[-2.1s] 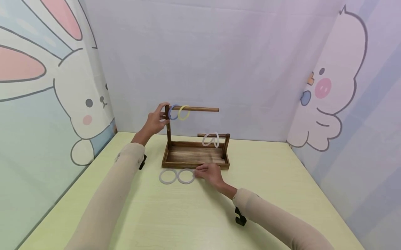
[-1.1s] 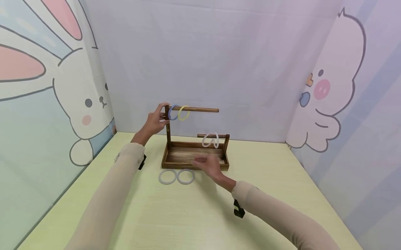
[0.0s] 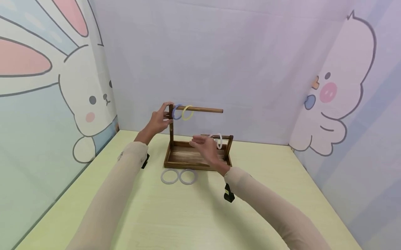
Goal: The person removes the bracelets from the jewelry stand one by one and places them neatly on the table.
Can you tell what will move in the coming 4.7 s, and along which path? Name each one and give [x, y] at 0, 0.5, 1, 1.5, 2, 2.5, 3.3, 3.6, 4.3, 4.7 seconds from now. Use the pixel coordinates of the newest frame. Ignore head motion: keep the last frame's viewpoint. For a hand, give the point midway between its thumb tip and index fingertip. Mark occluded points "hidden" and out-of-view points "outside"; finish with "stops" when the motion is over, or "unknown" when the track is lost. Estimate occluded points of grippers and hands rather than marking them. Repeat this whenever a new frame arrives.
yellow bracelet: [188, 112] [188, 112] [188, 112] [188, 112] [188, 112] [187, 114] [188, 113] [192, 114] [198, 114] [203, 115]
right hand: [190, 140] [192, 131] [186, 124] [185, 118] [183, 114] [179, 115] [184, 116] [189, 115] [202, 115] [208, 115]

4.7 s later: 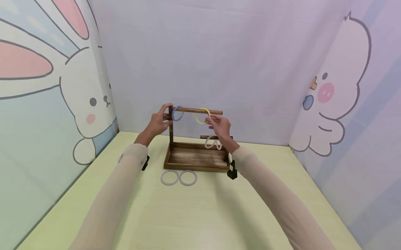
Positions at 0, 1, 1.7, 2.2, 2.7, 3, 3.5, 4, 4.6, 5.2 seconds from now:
yellow bracelet: [202, 116] [216, 117] [224, 120] [222, 123] [220, 127] [219, 128] [215, 131] [212, 137] [212, 143] [210, 151]
right hand: [207, 116] [222, 117] [230, 120] [229, 123] [227, 126] [226, 128] [221, 131] [219, 136] [218, 142] [217, 149]

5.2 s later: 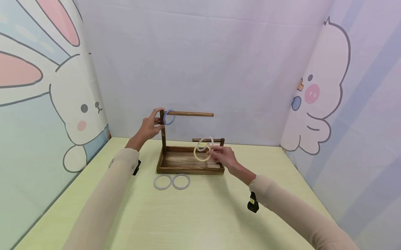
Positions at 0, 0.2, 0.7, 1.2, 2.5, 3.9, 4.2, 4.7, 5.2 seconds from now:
yellow bracelet: [202, 153] [202, 155] [201, 161] [200, 168] [198, 179] stops
right hand: [209, 151] [208, 153] [207, 160] [206, 166] [204, 178] [205, 182] [206, 182] [204, 173] [202, 165]

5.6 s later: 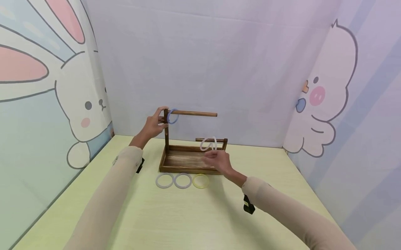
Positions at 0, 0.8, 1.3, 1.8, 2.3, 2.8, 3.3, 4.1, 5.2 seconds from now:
right hand: [203, 159] [196, 147] [191, 141] [188, 135] [182, 131] [178, 128] [174, 124] [168, 122] [169, 121]

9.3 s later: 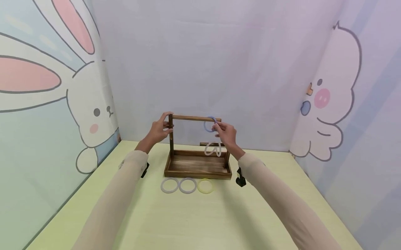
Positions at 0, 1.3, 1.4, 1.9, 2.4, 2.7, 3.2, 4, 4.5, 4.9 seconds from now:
blue bracelet: [211, 124] [223, 127] [224, 127] [227, 131] [227, 134] [228, 138] [228, 149] [228, 164] [225, 175] [224, 182]
right hand: [214, 123] [229, 126] [230, 127] [234, 130] [234, 133] [235, 136] [236, 146] [235, 162] [231, 173] [231, 180]

